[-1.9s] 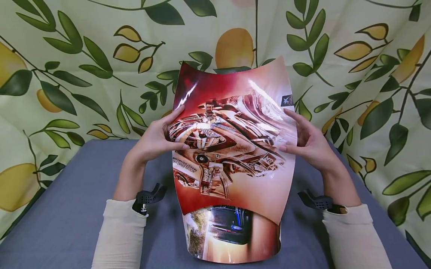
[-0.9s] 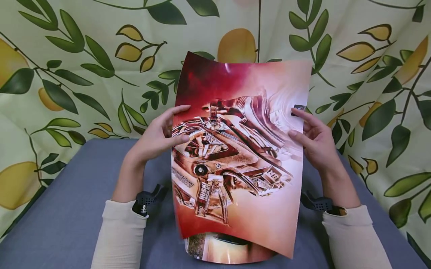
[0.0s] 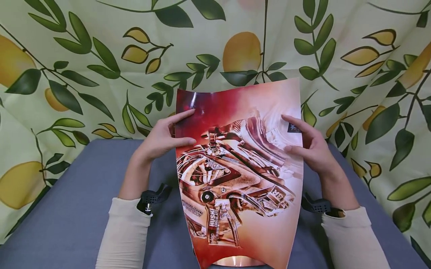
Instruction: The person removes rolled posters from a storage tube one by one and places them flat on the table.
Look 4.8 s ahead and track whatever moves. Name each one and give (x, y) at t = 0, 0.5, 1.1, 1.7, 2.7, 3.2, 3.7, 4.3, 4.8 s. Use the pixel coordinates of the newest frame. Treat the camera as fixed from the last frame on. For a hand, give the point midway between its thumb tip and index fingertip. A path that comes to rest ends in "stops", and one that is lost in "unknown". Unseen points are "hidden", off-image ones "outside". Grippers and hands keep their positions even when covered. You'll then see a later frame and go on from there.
right hand: (287, 132) (283, 131) (284, 128) (281, 128) (280, 124) (278, 128) (282, 124) (284, 123) (283, 129)

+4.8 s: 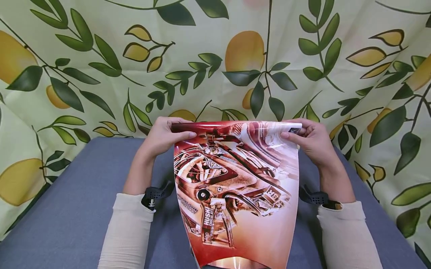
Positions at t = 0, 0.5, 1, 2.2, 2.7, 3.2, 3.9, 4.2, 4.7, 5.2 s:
red motorcycle poster: (236, 173) (232, 170) (235, 158) (247, 147) (240, 144) (239, 144) (230, 135) (230, 135) (233, 134) (237, 139)
left hand: (196, 130) (192, 116) (184, 113) (259, 171) (220, 145) (198, 148) (192, 138) (190, 139) stops
right hand: (286, 131) (289, 119) (286, 138) (276, 132) (288, 129) (294, 126) (274, 143) (279, 141) (289, 141) (286, 142)

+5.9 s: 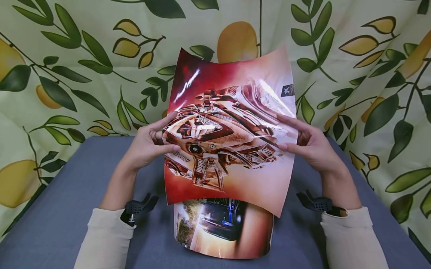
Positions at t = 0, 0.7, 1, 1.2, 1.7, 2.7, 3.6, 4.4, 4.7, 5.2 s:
red motorcycle poster: (230, 133) (231, 128) (238, 128) (239, 128) (235, 125) (233, 147) (226, 200) (219, 211) (221, 211) (226, 206)
left hand: (179, 130) (178, 129) (188, 142) (191, 148) (185, 138) (184, 162) (183, 216) (184, 225) (184, 213) (199, 181)
right hand: (283, 132) (287, 131) (297, 121) (298, 122) (294, 146) (297, 156) (266, 176) (256, 179) (259, 179) (261, 174)

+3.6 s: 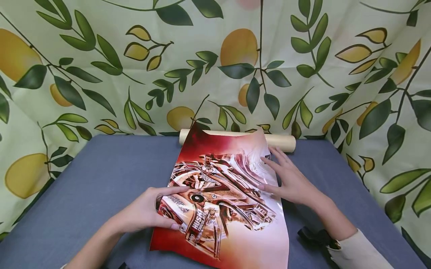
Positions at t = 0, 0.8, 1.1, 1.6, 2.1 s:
red motorcycle poster: (226, 194) (219, 205) (221, 206) (226, 202) (227, 200)
left hand: (186, 208) (186, 217) (186, 206) (200, 178) (199, 166)
right hand: (264, 173) (255, 177) (257, 177) (260, 172) (261, 168)

